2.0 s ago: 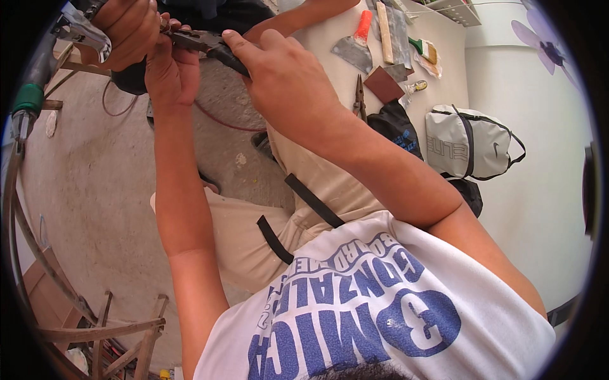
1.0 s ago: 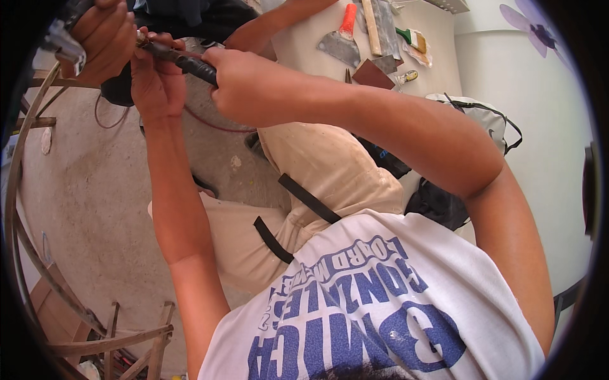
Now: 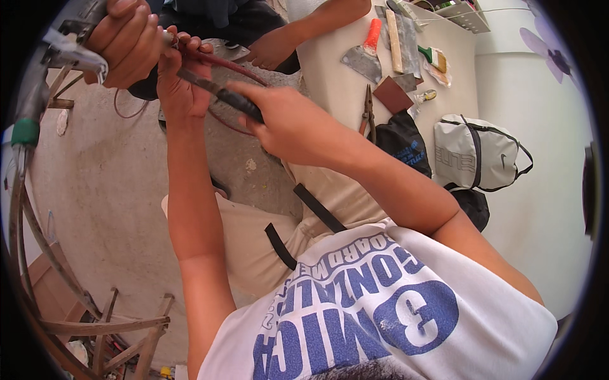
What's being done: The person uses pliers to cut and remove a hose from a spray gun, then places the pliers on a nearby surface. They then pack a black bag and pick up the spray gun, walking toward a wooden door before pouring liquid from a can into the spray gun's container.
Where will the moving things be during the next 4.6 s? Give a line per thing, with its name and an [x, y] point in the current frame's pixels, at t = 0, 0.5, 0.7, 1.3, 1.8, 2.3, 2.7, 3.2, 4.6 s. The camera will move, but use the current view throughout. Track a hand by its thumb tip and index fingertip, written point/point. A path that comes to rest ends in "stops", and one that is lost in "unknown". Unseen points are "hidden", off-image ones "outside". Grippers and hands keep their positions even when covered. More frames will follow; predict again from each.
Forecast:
black-handled combination pliers: [226, 96] [219, 61] [215, 61] [226, 57] [210, 69] [199, 86] [273, 129] [274, 133] [291, 120]
red air hose: [226, 65] [231, 142] [237, 71] [235, 67] [233, 140] [227, 64] [221, 74] [220, 79] [209, 81]
left hand: [165, 55]/[171, 29] [169, 46]/[172, 26] [170, 48]/[172, 26] [177, 44]/[177, 24] [160, 49]/[170, 30] [156, 52]/[169, 31] [156, 59]/[167, 40] [160, 51]/[160, 38] [165, 49]/[153, 46]
right hand: [247, 123]/[234, 89] [266, 86]/[249, 43] [265, 81]/[245, 40] [267, 82]/[269, 66] [231, 108]/[239, 104] [207, 123]/[206, 124] [274, 150]/[261, 146] [268, 148]/[268, 151] [279, 136]/[282, 142]

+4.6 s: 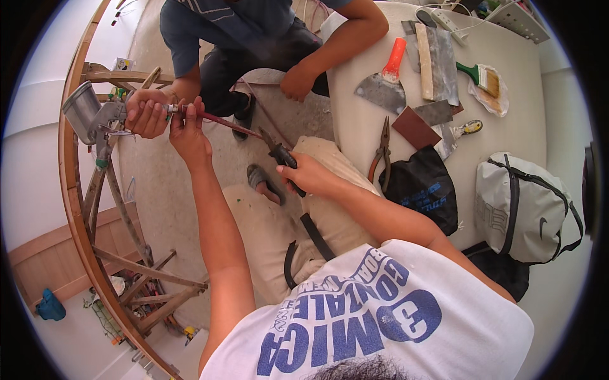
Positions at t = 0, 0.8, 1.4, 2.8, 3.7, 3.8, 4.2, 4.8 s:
black-handled combination pliers: [283, 158] [280, 157] [402, 138] [401, 145] stops
red air hose: [228, 123] [235, 124] [234, 122] [192, 112] stops
left hand: [191, 106]/[185, 101] [184, 108]/[180, 104] [165, 110]/[169, 102] [164, 117]/[172, 102] [166, 113]/[173, 102] [166, 113]/[173, 102] [165, 114]/[171, 104] [166, 116]/[169, 106]
right hand: [278, 169]/[284, 173] [280, 174]/[285, 175] [403, 159]/[407, 134] [194, 119]/[195, 120] stops

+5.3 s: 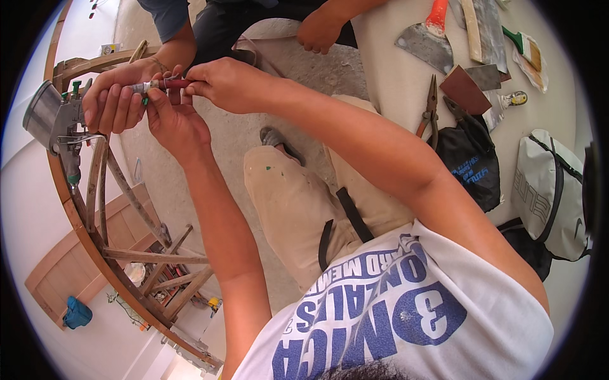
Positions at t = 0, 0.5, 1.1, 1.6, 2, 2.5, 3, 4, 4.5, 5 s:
black-handled combination pliers: [462, 115] [462, 115] [462, 115] [465, 116] [481, 126] [500, 141] [497, 250] hidden hidden hidden
orange-handled long-nose pliers: [430, 112] [430, 112] [430, 112] [430, 112] [430, 112] [430, 112] [430, 112] [430, 112] [430, 112] [416, 105]
red air hose: [177, 84] [179, 84] [175, 80] [264, 86] [248, 87] [274, 78] stops
black drawstring pouch: [470, 165] [470, 165] [470, 165] [470, 165] [470, 165] [470, 165] [464, 153] [466, 149] [460, 156] [466, 146]
left hand: [152, 92]/[157, 76] [153, 89]/[155, 77] [151, 88]/[152, 75] [193, 64]/[194, 57] [214, 78]/[204, 70] [432, 164]/[428, 131] [472, 191]/[471, 181] [488, 210]/[488, 198] [469, 213]/[470, 207] [464, 213]/[475, 203]
right hand: [187, 90]/[188, 88] [189, 90]/[191, 86] [180, 89]/[179, 69] [471, 118]/[467, 110] [448, 124]/[452, 107] [483, 138]/[494, 116] [502, 229]/[501, 220] [487, 184]/[480, 179] [507, 172]/[505, 164] [414, 119]/[419, 95]

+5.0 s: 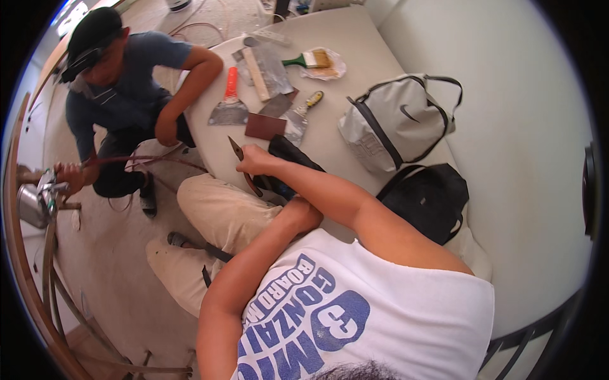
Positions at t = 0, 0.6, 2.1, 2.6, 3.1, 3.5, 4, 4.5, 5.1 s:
orange-handled long-nose pliers: [243, 160] [341, 165] hidden hidden hidden hidden hidden hidden hidden
black drawstring pouch: [290, 161] [287, 161] [301, 163] [320, 174] [293, 172] [283, 178] [277, 176] [269, 175] [282, 153]
left hand: [321, 206]/[328, 194] [310, 162]/[301, 167] [307, 144]/[303, 146] [323, 168]/[315, 171] [296, 180]/[283, 167] [256, 184]/[256, 177] [243, 201]/[246, 191] [238, 196]/[230, 182] [180, 218]/[202, 225]
right hand: [240, 168]/[241, 152] [340, 162]/[336, 160] [329, 173]/[326, 172] [340, 178]/[341, 152] [293, 166]/[293, 171] [305, 156]/[298, 164] [303, 153]/[312, 159] [301, 156]/[315, 160] [374, 79]/[368, 87]

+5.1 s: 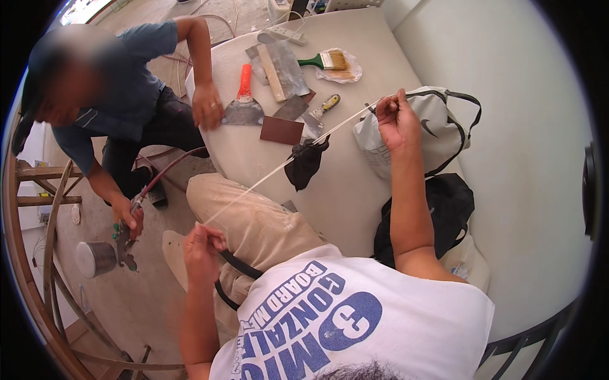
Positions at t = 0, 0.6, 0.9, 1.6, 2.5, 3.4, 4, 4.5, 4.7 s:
red air hose: [169, 167] [169, 167] [125, 153] [117, 102] [168, 119] [219, 133] [262, 125] [279, 124] [279, 124]
silver paint spray gun: [116, 249] [116, 249] [116, 249] [18, 166] [310, 42] [359, 87] [347, 90] [350, 97] [350, 97]
black drawstring pouch: [305, 162] [275, 145] [257, 164] [268, 170] [288, 170] [270, 170] [277, 175] [323, 203] [338, 217]
left hand: [199, 228]/[221, 234] [244, 255]/[245, 243] [221, 248]/[219, 227] [226, 257]/[218, 263] [241, 229]/[240, 219] [282, 137]/[285, 120] [249, 200]/[245, 195] [307, 248]/[310, 244] [312, 243]/[315, 238]
right hand: [399, 91]/[393, 99] [221, 182]/[201, 171] [118, 202]/[110, 176] [72, 112]/[80, 88] [242, 110]/[228, 105] [305, 107]/[309, 106] [307, 121]/[308, 124] [325, 217]/[324, 212] [348, 241]/[359, 240]

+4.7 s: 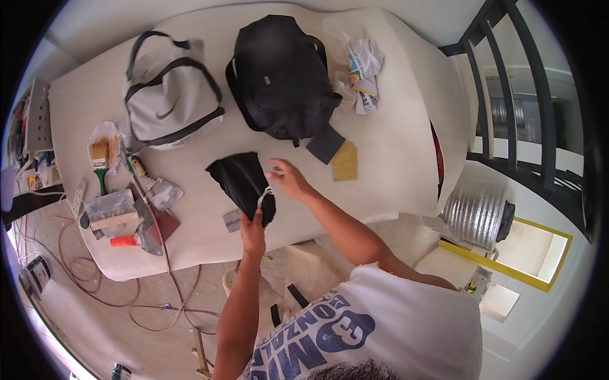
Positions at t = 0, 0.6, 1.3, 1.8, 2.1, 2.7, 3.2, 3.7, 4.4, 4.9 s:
black drawstring pouch: [244, 184] [245, 184] [245, 184] [245, 184] [245, 184] [233, 188] [238, 189] [246, 193] [299, 84] [302, 87]
black duffel bag: [283, 78] [290, 81] [283, 85] [277, 91] [290, 82] [279, 95] [287, 87] [282, 93] [288, 74] [286, 77]
left hand: [262, 212]/[258, 205] [300, 159]/[292, 149] [318, 161]/[306, 160] [308, 161]/[298, 166] [294, 114]/[280, 110] [235, 115]/[233, 107] [270, 88]/[270, 81] [246, 101]/[237, 92] [272, 72]/[277, 51] [278, 74]/[281, 54]
right hand: [269, 174]/[273, 158] [305, 153]/[308, 164] [320, 161]/[326, 174] [279, 7]/[266, 12] [335, 82]/[333, 75] [237, 196]/[255, 174] [244, 199]/[256, 181] [260, 199]/[258, 189] [293, 60]/[284, 60] [276, 48]/[273, 50]

